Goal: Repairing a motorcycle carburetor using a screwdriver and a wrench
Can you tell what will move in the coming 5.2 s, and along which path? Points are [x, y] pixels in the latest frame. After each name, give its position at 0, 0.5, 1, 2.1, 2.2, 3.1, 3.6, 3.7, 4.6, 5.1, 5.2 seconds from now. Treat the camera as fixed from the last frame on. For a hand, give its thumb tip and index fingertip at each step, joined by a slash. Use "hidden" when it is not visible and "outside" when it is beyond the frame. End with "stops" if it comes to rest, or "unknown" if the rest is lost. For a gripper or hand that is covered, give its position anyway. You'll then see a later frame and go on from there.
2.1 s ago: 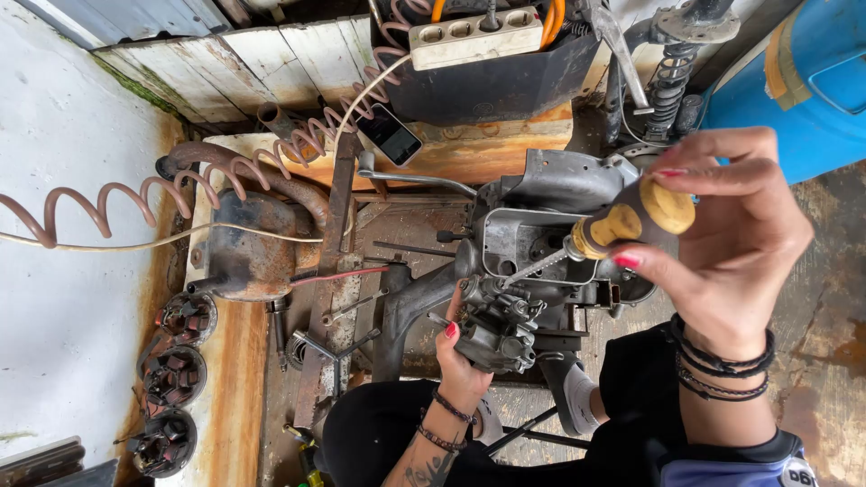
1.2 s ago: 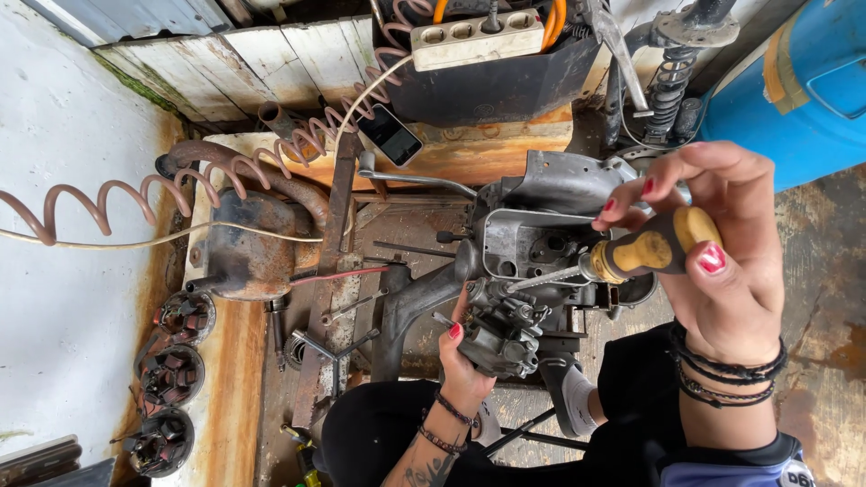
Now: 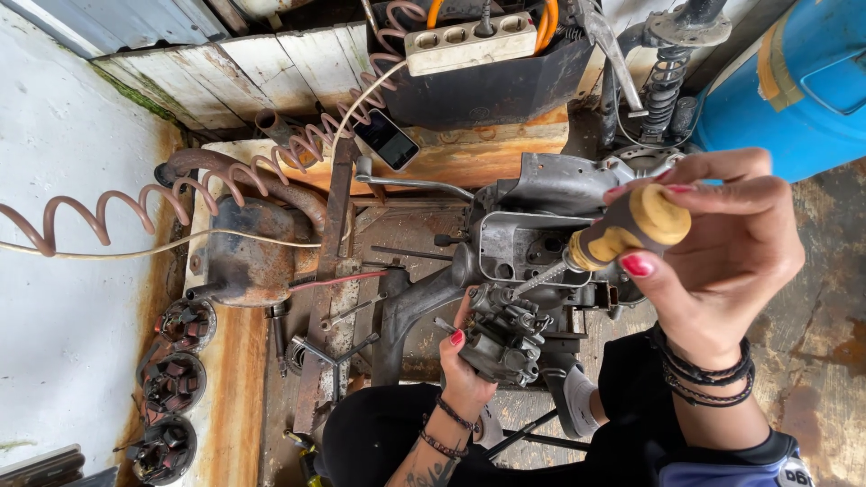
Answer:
yellow and brown screwdriver: [602, 242] [603, 239] [694, 220] [514, 249] [515, 246] stops
left hand: [460, 332]/[474, 289] [460, 331]/[475, 292] [464, 335]/[483, 295] [439, 332]/[476, 293] [439, 331]/[474, 294] [483, 341]/[490, 303] [477, 343]/[487, 304] [486, 346]/[489, 306] [487, 343]/[499, 304] [483, 347]/[499, 312] [483, 348]/[500, 311]
right hand: [636, 256]/[678, 200] [666, 238]/[662, 202] [779, 217]/[786, 180] [494, 262]/[488, 231] [496, 258]/[490, 227] [513, 309]/[514, 293] [518, 316]/[519, 287] [517, 317]/[517, 293] [534, 328]/[522, 306] [541, 333]/[533, 293] [537, 329]/[505, 289]

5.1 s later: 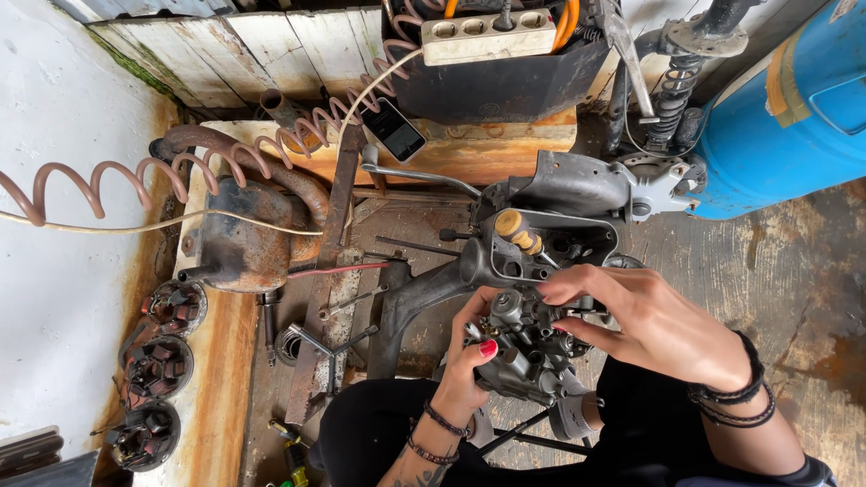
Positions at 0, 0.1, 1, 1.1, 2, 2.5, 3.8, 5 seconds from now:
grey metal carburetor: [524, 348] [523, 348] [521, 345] [519, 342] [519, 341] [516, 339] [529, 375] hidden
small carburetor screw: hidden hidden hidden hidden [546, 304] [544, 301] [533, 288] [621, 301]
left hand: [496, 344]/[511, 310] [497, 345]/[512, 309] [508, 349]/[511, 306] [503, 344]/[505, 303] [506, 346]/[502, 303] [500, 345]/[498, 301] [494, 381]/[535, 312] unknown
right hand: [556, 332]/[551, 292] [553, 328]/[523, 286] [552, 321]/[549, 299] [547, 308]/[567, 302] [545, 312]/[556, 308] [541, 314]/[542, 292] [543, 301]/[530, 281] [617, 300]/[627, 300]

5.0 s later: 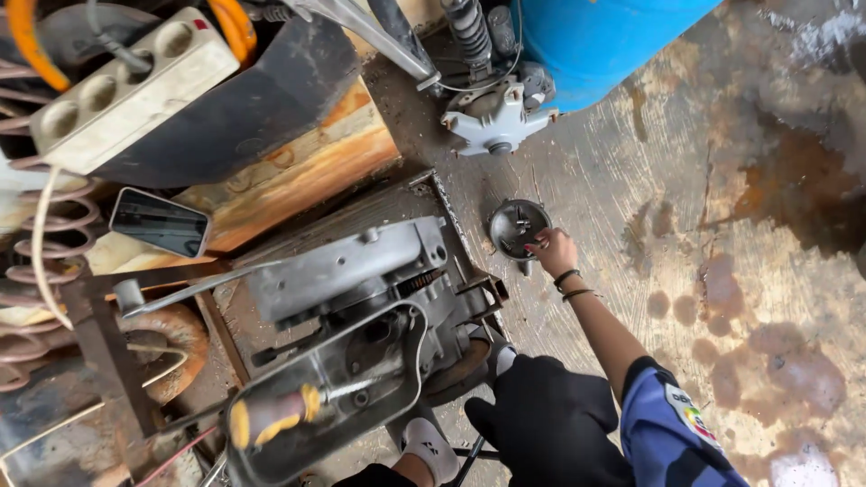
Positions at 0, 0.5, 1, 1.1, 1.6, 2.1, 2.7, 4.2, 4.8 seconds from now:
thin red-handled brush: [170, 447] [170, 447] [170, 447] [170, 447] [170, 447] [170, 447] [170, 447] outside outside
right hand: [526, 245]/[536, 239] [510, 248]/[525, 250] [556, 221]/[551, 220] [554, 226]/[546, 222] outside outside [301, 403]/[302, 398] outside outside

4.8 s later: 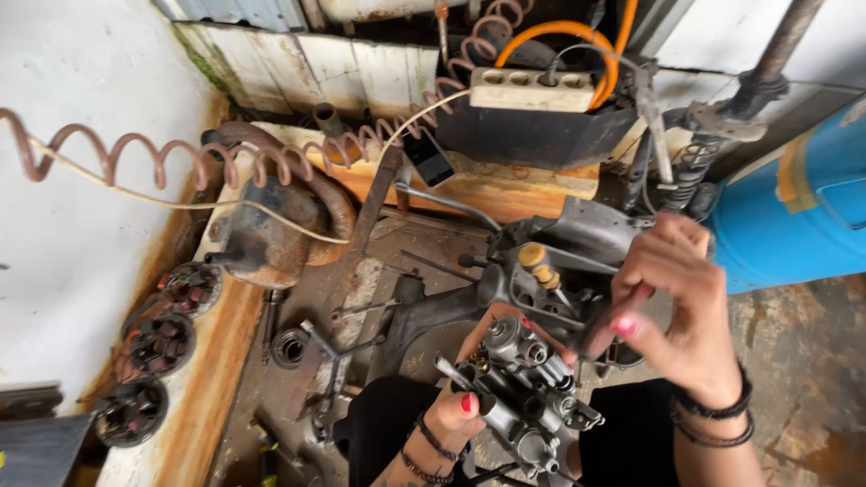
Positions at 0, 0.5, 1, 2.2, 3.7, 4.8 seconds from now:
grey metal carburetor: [524, 392] [551, 370] [522, 381] [512, 375] [527, 370] [558, 398]
thin red-handled brush: [622, 308] [630, 298] [586, 322] [622, 311] [606, 309] [615, 301]
left hand: [475, 396]/[523, 333] [513, 380]/[545, 309] [483, 388]/[528, 327] [484, 391]/[504, 328] [519, 378]/[523, 333] [563, 424]/[562, 352]
right hand: [622, 319]/[627, 315] [605, 317]/[633, 308] [561, 344]/[594, 325] [576, 332]/[630, 314] [586, 327]/[623, 304] [596, 301]/[613, 305]

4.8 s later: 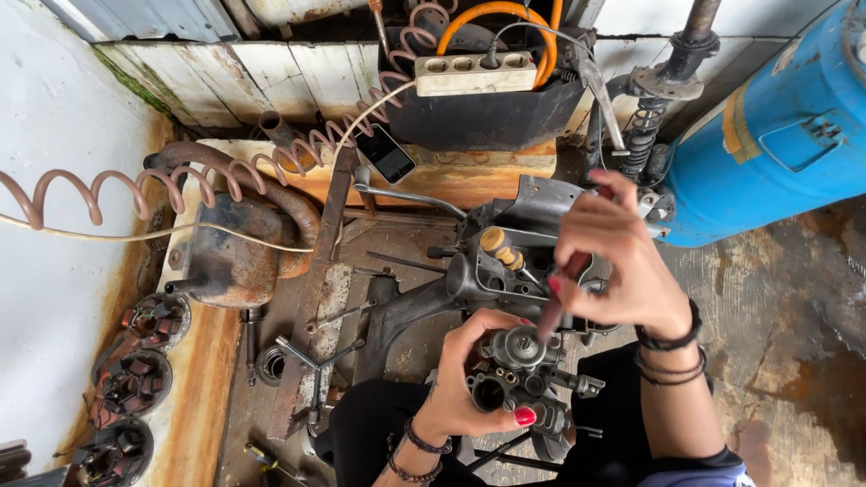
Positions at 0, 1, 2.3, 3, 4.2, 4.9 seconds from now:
grey metal carburetor: [525, 380] [533, 380] [499, 362] [499, 358] [499, 374] [501, 355]
thin red-handled brush: [568, 277] [576, 270] [570, 288] [571, 280] [578, 314] [584, 323]
left hand: [531, 406]/[525, 334] [537, 403]/[531, 333] [473, 378]/[485, 316] [473, 374]/[490, 313] [488, 403]/[482, 321] [528, 384]/[492, 314]
right hand: [553, 279]/[570, 280] [560, 265]/[583, 270] [542, 305]/[566, 281] [539, 294]/[577, 276] [538, 329]/[592, 316] [553, 340]/[576, 334]

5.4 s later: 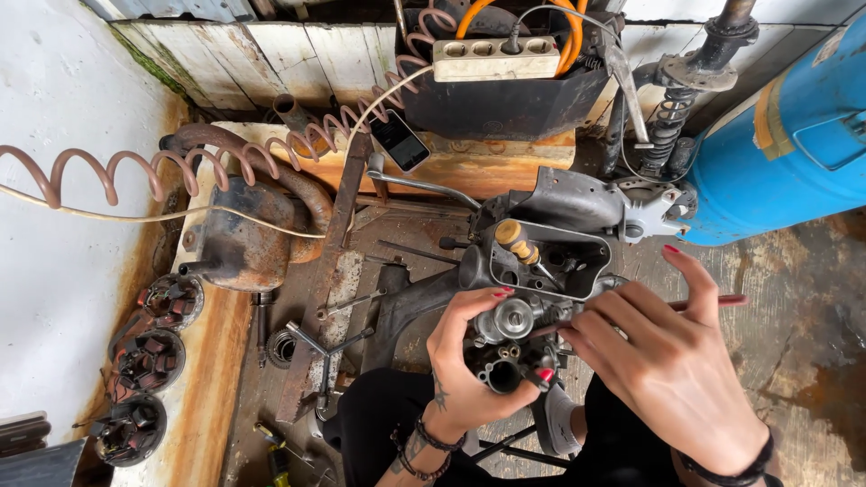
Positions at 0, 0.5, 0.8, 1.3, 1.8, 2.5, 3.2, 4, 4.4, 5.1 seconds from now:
grey metal carburetor: [517, 346] [516, 344] [518, 346] [521, 349] [522, 351] [515, 350] [521, 363] [521, 369] [528, 369] [520, 360]
thin red-handled brush: [622, 317] [620, 311] [622, 311] [606, 312] [612, 309] [623, 307] [591, 376] [591, 357] [600, 357] [590, 346]
left hand: [544, 364]/[502, 301] [536, 362]/[504, 299] [545, 363]/[508, 301] [548, 372]/[516, 308] [544, 382]/[520, 313] [532, 375]/[506, 303] [547, 395]/[506, 331] [551, 410]/[506, 343] [557, 409]/[516, 349] [548, 401]/[506, 337]
right hand: [565, 321]/[593, 338] [558, 327]/[581, 328] [559, 332]/[582, 329] [553, 343]/[574, 337] [580, 330]/[611, 310] [593, 323]/[627, 304] [594, 384]/[609, 380] [566, 368]/[590, 364] [571, 365]/[600, 362] [569, 359]/[597, 368]

